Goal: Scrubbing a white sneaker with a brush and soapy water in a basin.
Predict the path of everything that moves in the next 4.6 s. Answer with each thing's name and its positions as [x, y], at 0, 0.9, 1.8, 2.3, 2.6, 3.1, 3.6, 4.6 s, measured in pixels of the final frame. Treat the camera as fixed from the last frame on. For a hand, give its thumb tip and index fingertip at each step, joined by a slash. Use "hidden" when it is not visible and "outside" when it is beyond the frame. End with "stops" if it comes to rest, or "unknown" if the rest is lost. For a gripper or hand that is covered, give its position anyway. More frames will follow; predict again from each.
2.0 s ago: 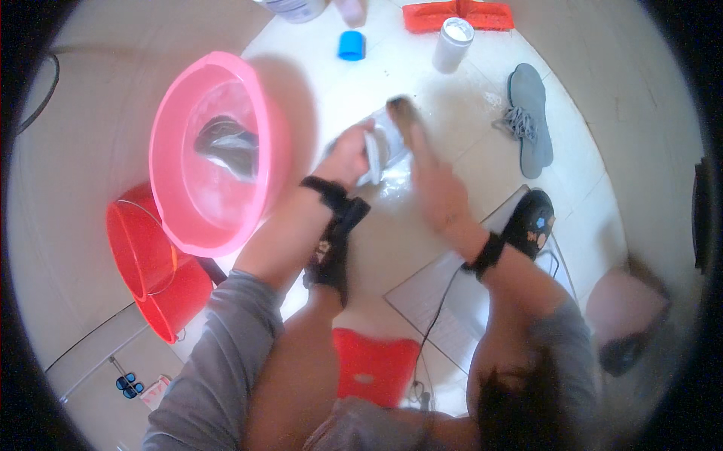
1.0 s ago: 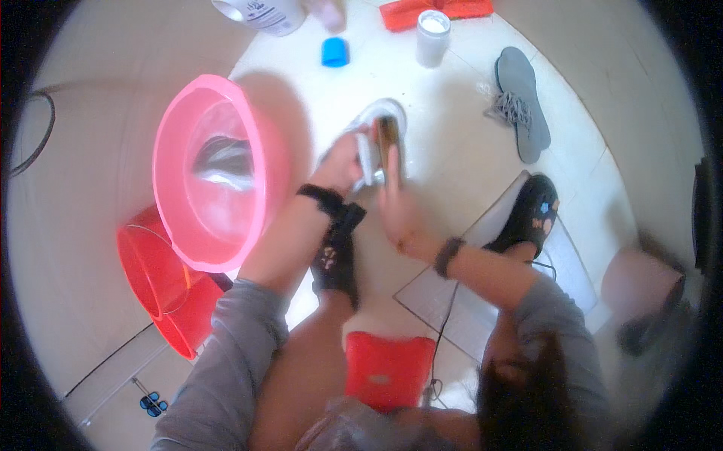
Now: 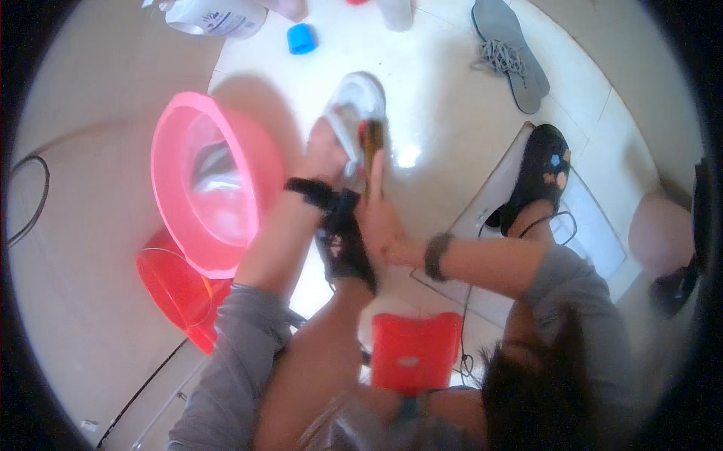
white and gray sneaker: [352, 113] [340, 128] [356, 102] [376, 127] [347, 115] [187, 202] [204, 232] [227, 189]
wooden scrub brush with red bristles: [372, 152] [427, 109] [435, 85] [442, 109] [412, 127] [442, 106] [458, 104] [471, 112]
left hand: [334, 99]/[354, 98] [337, 138]/[338, 134] [332, 126]/[331, 104] [401, 146]/[394, 123] [368, 144]/[356, 138] [158, 200]/[164, 184] [178, 211]/[193, 194] [228, 175]/[228, 176]
right hand: [363, 184]/[391, 142] [415, 137]/[443, 103] [418, 109]/[431, 91] [432, 118]/[438, 128] [395, 146]/[401, 146] [422, 124]/[429, 123] [439, 116]/[445, 117] [458, 113]/[463, 120]

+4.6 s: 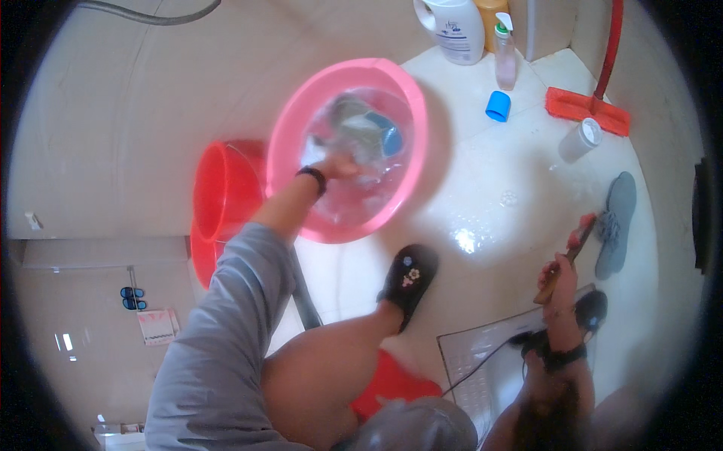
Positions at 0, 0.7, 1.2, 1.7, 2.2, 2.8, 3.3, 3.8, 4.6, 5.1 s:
white and gray sneaker: [345, 163] [345, 187] [345, 195] [352, 189] [355, 163] [357, 187] [361, 178] [361, 187] [341, 165] [355, 173]
white and gray sneaker: [366, 124] [366, 124] [366, 124] [366, 124] [366, 124] [366, 124] [366, 124] [366, 124] [366, 124] [368, 109]
left hand: [356, 154]/[352, 155] [369, 171]/[369, 164] [361, 177]/[359, 175] [367, 162]/[364, 160] [351, 146]/[353, 142] [355, 166]/[352, 157] [338, 162]/[352, 157] [358, 182]/[356, 162] [348, 177]/[347, 167] [359, 130]/[361, 89]

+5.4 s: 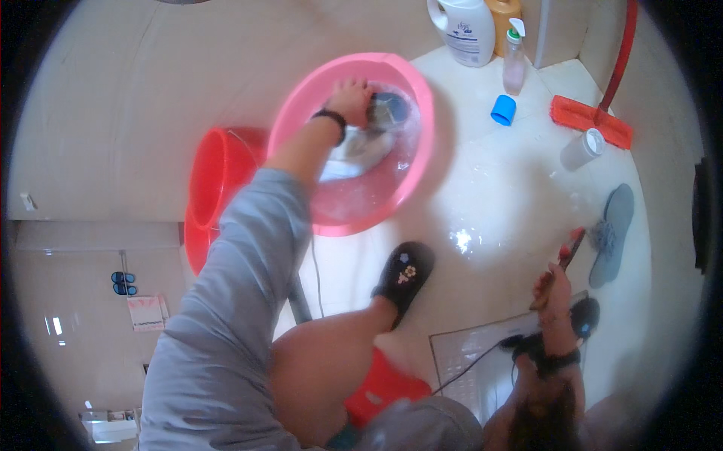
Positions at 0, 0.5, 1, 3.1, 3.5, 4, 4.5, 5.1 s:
white and gray sneaker: [377, 109] [329, 82] [305, 115] [510, 207] [502, 207] [500, 208] [499, 204] [497, 211]
white cylindrical cleaner bottle: [582, 149] [582, 149] [582, 149] [582, 149] [573, 177] [503, 233] [496, 238] [528, 214]
left hand: [363, 124]/[371, 86] [340, 105]/[309, 69] [309, 134]/[299, 113] [480, 213]/[478, 207] [477, 216]/[494, 205] [483, 217]/[488, 206] [473, 215]/[496, 201] [472, 210]/[497, 204]
right hand: [553, 261]/[550, 267] [561, 266]/[558, 273] [556, 268]/[555, 269] [560, 144]/[603, 141] [544, 178]/[570, 155] [497, 249]/[516, 213] [493, 252]/[510, 218] [518, 226]/[539, 196]

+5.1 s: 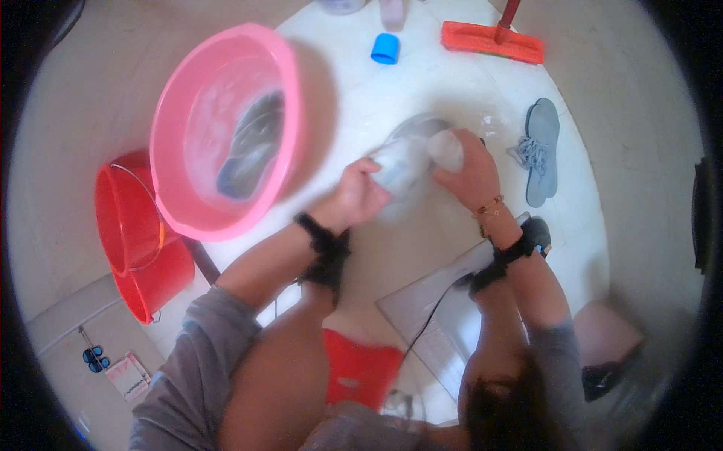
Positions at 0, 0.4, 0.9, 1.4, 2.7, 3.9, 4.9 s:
white and gray sneaker: [404, 158] [405, 154] [405, 156] [399, 163] [403, 148] [408, 147] [397, 136]
white cylindrical cleaner bottle: [444, 151] [453, 158] [461, 156] [444, 144] [428, 165] [451, 173] [405, 168]
left hand: [379, 161]/[407, 148] [378, 160]/[405, 148] [384, 166]/[404, 150] [403, 195]/[410, 178] [387, 164]/[409, 143] [402, 173]/[404, 145] [390, 145]/[392, 140]
right hand: [436, 166]/[452, 130] [444, 170]/[462, 138] [449, 169]/[467, 134] [433, 160]/[449, 118] [421, 187]/[433, 149] [439, 184]/[459, 157] [408, 183]/[417, 150]

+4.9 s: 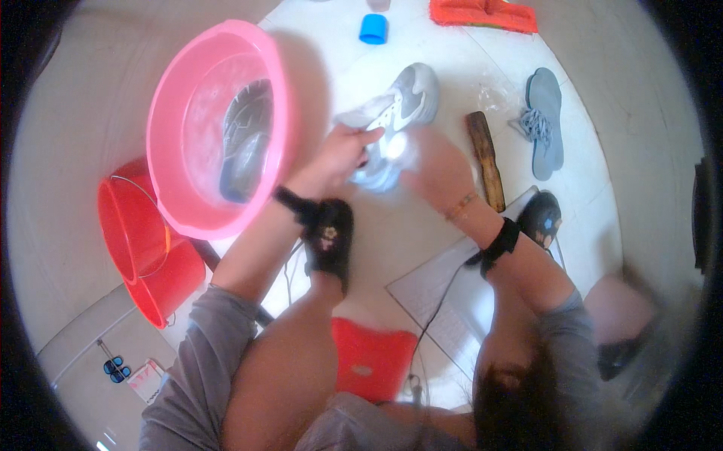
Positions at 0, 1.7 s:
white and gray sneaker: [392, 116] [406, 144]
wooden scrub brush with red bristles: [486, 160] [442, 118]
white cylindrical cleaner bottle: [402, 149] [481, 53]
left hand: [385, 126]/[386, 121] [386, 131]/[409, 131]
right hand: [406, 164]/[414, 129] [434, 140]/[427, 103]

